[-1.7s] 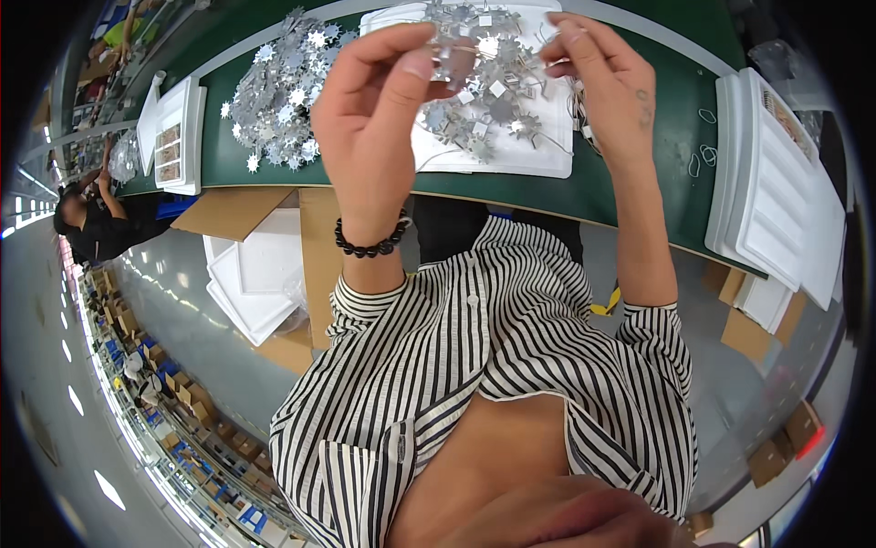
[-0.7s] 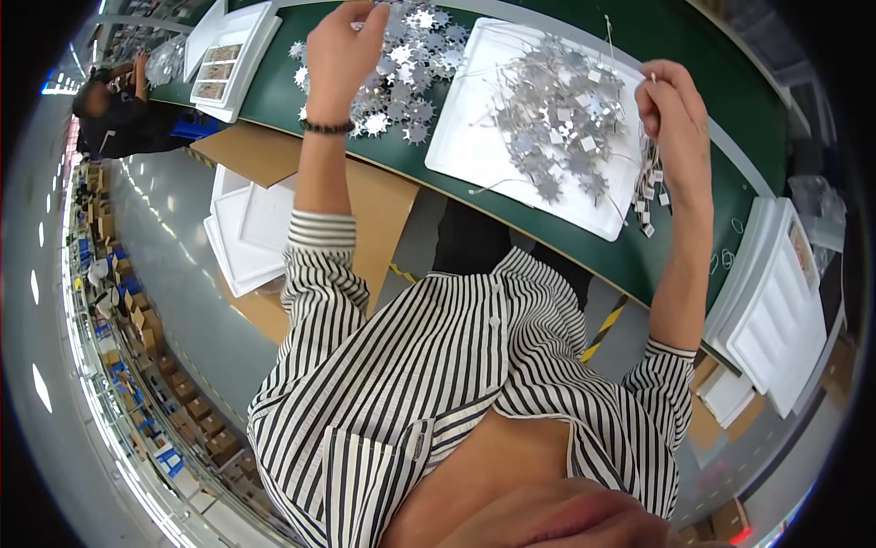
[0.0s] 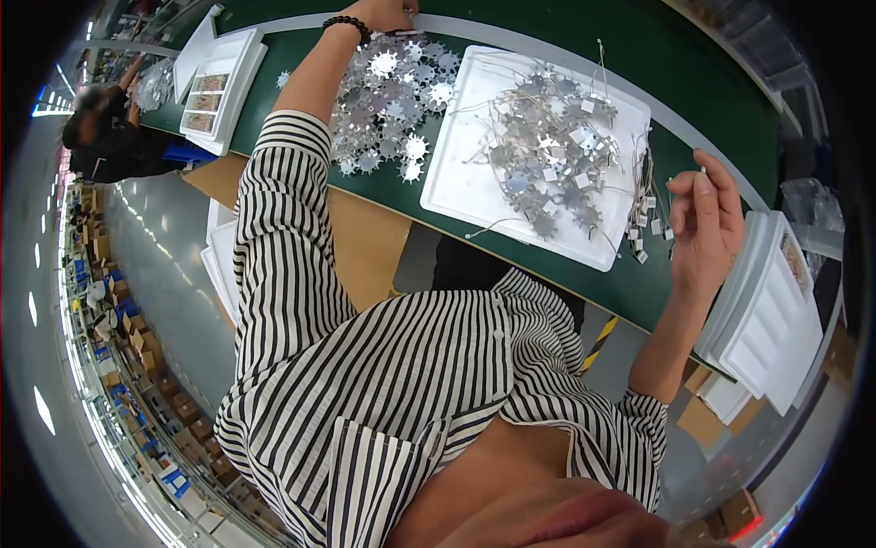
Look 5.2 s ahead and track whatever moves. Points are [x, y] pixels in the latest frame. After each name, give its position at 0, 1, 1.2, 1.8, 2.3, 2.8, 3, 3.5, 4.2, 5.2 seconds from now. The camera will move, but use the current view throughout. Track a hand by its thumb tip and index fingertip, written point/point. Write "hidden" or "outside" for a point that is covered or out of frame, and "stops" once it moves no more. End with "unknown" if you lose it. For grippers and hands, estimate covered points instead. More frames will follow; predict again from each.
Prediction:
flat white foam tray: [194, 52] [194, 52] [194, 52] [194, 52] [194, 52] [194, 52] [194, 52] [194, 52] hidden [201, 32]
silver star-shaped metal plate: hidden [503, 107] [517, 133] [507, 156] [535, 161] [513, 182] [540, 162] [533, 186] [582, 135] hidden
silver star-shaped metal plate: hidden hidden [495, 159] [481, 169] [502, 173] [490, 185] [491, 184] [491, 181] [379, 107] hidden
wire with white square connector: hidden [548, 142] [543, 132] [526, 143] [530, 222] [525, 226] hidden hidden hidden hidden
left hand: [406, 8]/[404, 2] [510, 128]/[504, 89] [519, 160]/[503, 113] [518, 176]/[504, 137] [517, 196]/[507, 155] [516, 204]/[519, 167] [515, 200]/[533, 180] [523, 183]/[524, 168] [361, 77]/[368, 69] [219, 46]/[215, 45]
right hand: [703, 182]/[696, 150] [569, 157]/[560, 146] [542, 160]/[535, 149] [528, 168]/[524, 163] [533, 178]/[517, 136] [545, 172]/[521, 132] [552, 180]/[535, 149] [536, 199]/[539, 182] [558, 141]/[568, 110] [561, 27]/[563, 27]

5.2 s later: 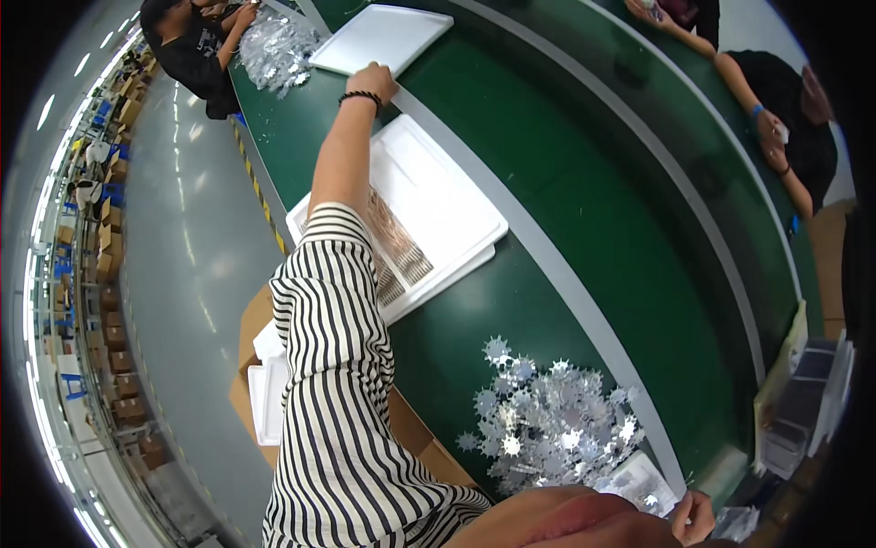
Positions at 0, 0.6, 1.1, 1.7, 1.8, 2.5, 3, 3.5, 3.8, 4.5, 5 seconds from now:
flat white foam tray: [382, 41] [337, 108] [337, 155] stops
silver star-shaped metal plate: hidden hidden [409, 480] [487, 542] outside outside outside [581, 545] [577, 542] hidden hidden
silver star-shaped metal plate: hidden hidden hidden hidden hidden outside outside [567, 544] [558, 537] [538, 516] [552, 513]
wire with white square connector: hidden hidden hidden hidden [673, 543] outside outside hidden hidden hidden hidden
left hand: [390, 83]/[384, 73] [276, 146]/[274, 143] [423, 464]/[435, 461] outside/[493, 533] outside/[513, 543] outside/[606, 540] outside [578, 545]/[583, 537] [577, 540]/[575, 536] [543, 522]/[550, 503] [550, 521]/[562, 499]
right hand: [685, 496]/[686, 492] [680, 500]/[681, 494] outside [664, 531]/[668, 527] [675, 546]/[680, 541] outside outside outside/[583, 546] outside/[578, 544] [618, 496]/[625, 487] [687, 535]/[692, 527]

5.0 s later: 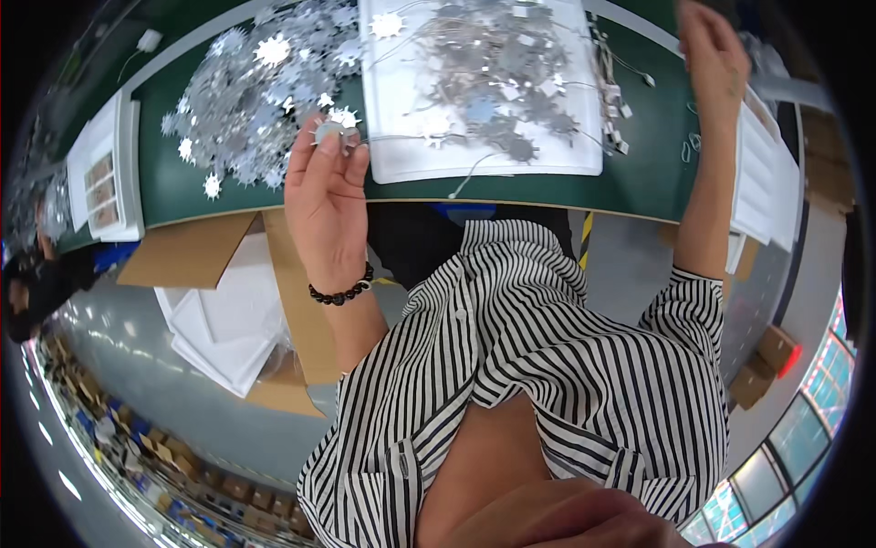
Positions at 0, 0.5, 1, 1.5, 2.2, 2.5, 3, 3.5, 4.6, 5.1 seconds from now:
silver star-shaped metal plate: [331, 136] [385, 125] [411, 123] [411, 133] [440, 79] [434, 91] [438, 102] [454, 121] hidden hidden
wire with white square connector: hidden hidden [639, 35] [645, 1] [461, 102] [460, 97] [450, 103] [443, 96] hidden hidden
wire with white square connector: hidden hidden hidden hidden hidden hidden hidden hidden [616, 52] [524, 68]
left hand: [332, 143]/[322, 113] [381, 133]/[367, 103] [408, 127]/[394, 101] [411, 135]/[396, 108] [442, 113]/[411, 80] [440, 122]/[409, 99] [439, 127]/[419, 105] [425, 93]/[423, 90] [356, 13]/[344, 8] [437, 25]/[419, 6]
right hand: [664, 19]/[661, 16] [608, 24]/[606, 20] [665, 17]/[655, 14] outside [475, 105]/[477, 102] [477, 106]/[478, 106] [462, 101]/[459, 106] [481, 117]/[469, 113] [592, 66]/[571, 61] [543, 74]/[520, 90]

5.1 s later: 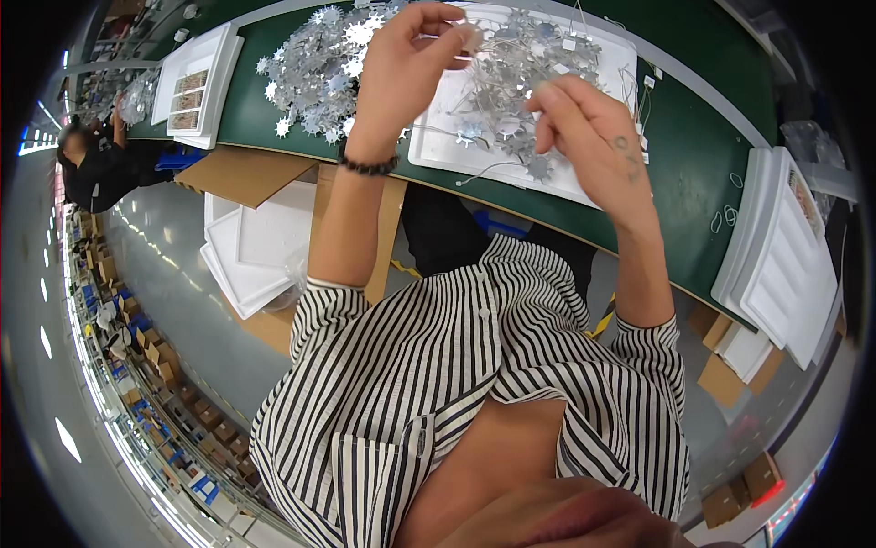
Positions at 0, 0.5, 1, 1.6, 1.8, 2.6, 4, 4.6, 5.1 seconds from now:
silver star-shaped metal plate: [467, 40] [477, 79] [461, 78] [495, 117] [500, 107] hidden hidden hidden hidden
silver star-shaped metal plate: hidden hidden hidden hidden hidden [410, 42] [441, 70] [429, 86] [461, 115]
wire with white square connector: [539, 88] [490, 78] [476, 80] [487, 119] [438, 86] hidden hidden hidden hidden
wire with white square connector: hidden hidden hidden hidden hidden hidden [453, 65] [435, 75] [455, 117]
left hand: [481, 42]/[473, 24] [480, 91]/[467, 54] [465, 96]/[453, 63] [457, 123]/[463, 99] [407, 96]/[407, 70] [424, 62]/[412, 30] [439, 98]/[432, 64] [421, 97]/[426, 59] [451, 146]/[445, 121]
right hand: [554, 95]/[534, 107] [500, 99]/[486, 135] [490, 109]/[504, 133] [484, 136]/[491, 127] [479, 111]/[468, 87] [683, 105]/[680, 80] [467, 81]/[474, 84] [442, 93]/[452, 97] [453, 125]/[445, 117]

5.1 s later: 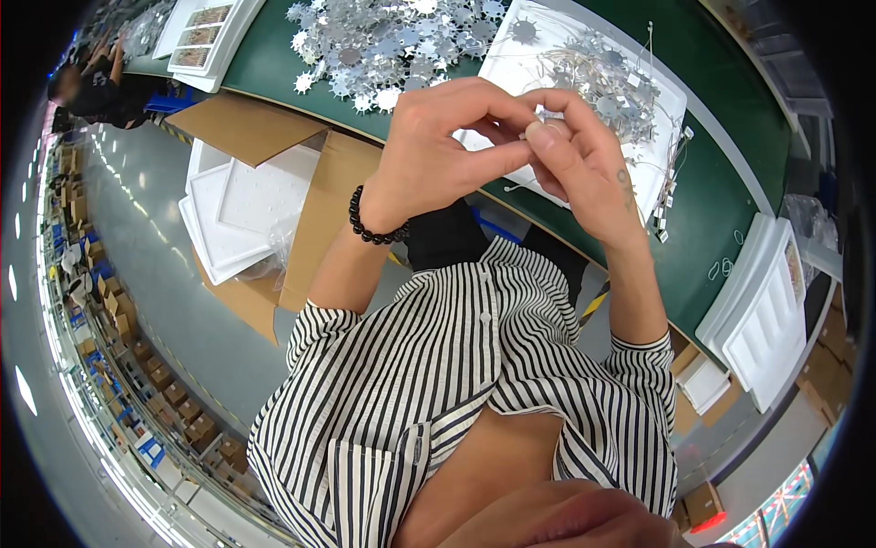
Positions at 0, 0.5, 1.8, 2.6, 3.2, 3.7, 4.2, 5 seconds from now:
silver star-shaped metal plate: [543, 121] [532, 148] hidden hidden hidden hidden hidden hidden
silver star-shaped metal plate: hidden hidden hidden [370, 19] [539, 76] [516, 102] [529, 109] [540, 119]
wire with white square connector: [537, 121] [491, 123] hidden hidden hidden hidden hidden hidden
wire with white square connector: hidden hidden [682, 143] [721, 176] [623, 101] [625, 118] [559, 121] [545, 134]
left hand: [521, 148]/[527, 122] [476, 114]/[468, 100] [401, 61]/[377, 39] [346, 16]/[354, 8] [534, 59]/[562, 55] [522, 69]/[533, 55] [530, 87]/[542, 73] [542, 101]/[543, 84]
right hand: [535, 129]/[522, 117] [524, 160]/[526, 149] [688, 167]/[690, 154] [745, 188]/[743, 179] [636, 116]/[634, 102] [623, 124]/[623, 117] [567, 146]/[566, 141] [554, 153]/[553, 147]

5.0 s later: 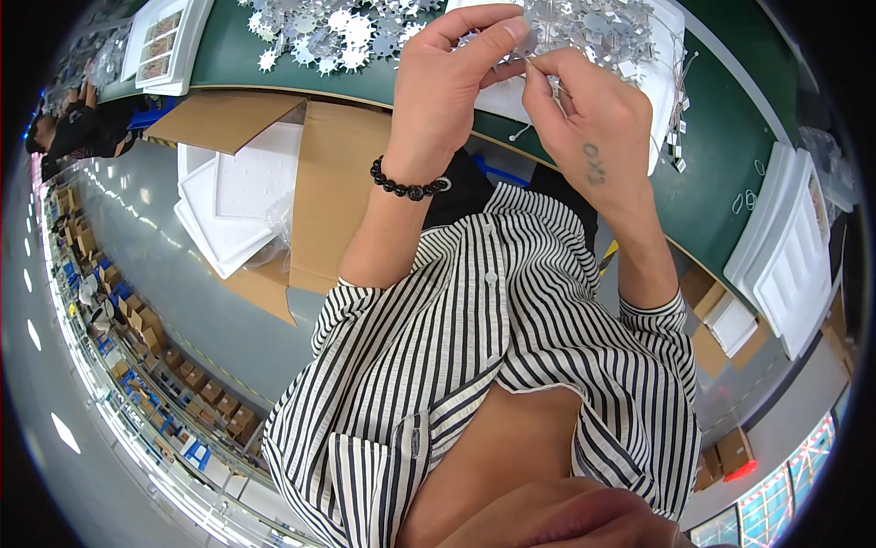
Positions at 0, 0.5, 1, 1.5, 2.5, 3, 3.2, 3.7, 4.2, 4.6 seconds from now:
silver star-shaped metal plate: [520, 44] [521, 38] [521, 40] outside hidden hidden hidden hidden hidden hidden
silver star-shaped metal plate: hidden [487, 59] [458, 69] [434, 78] [436, 63] [425, 64] [456, 44] [542, 26] [527, 35] [524, 37]
silver star-shaped metal plate: hidden hidden hidden hidden [426, 94] [415, 98] [432, 87] [490, 52] [485, 57] [479, 65]
wire with white square connector: hidden hidden hidden hidden hidden [683, 77] [723, 97] [601, 63] [590, 57] [561, 43]
left hand: [517, 22]/[517, 7] [496, 28]/[511, 21] [498, 47]/[501, 38] [426, 39]/[423, 24] [421, 71]/[425, 42] [415, 73]/[411, 41] [437, 60]/[439, 23] [535, 58]/[526, 3] [530, 63]/[525, 9] [517, 65]/[517, 20]
right hand: [543, 78]/[539, 71] [537, 72]/[538, 69] [512, 75]/[520, 33] outside [708, 141]/[711, 133] [686, 90]/[686, 80] [737, 95]/[736, 86] [612, 92]/[617, 88] [604, 83]/[608, 83] [576, 78]/[578, 75]

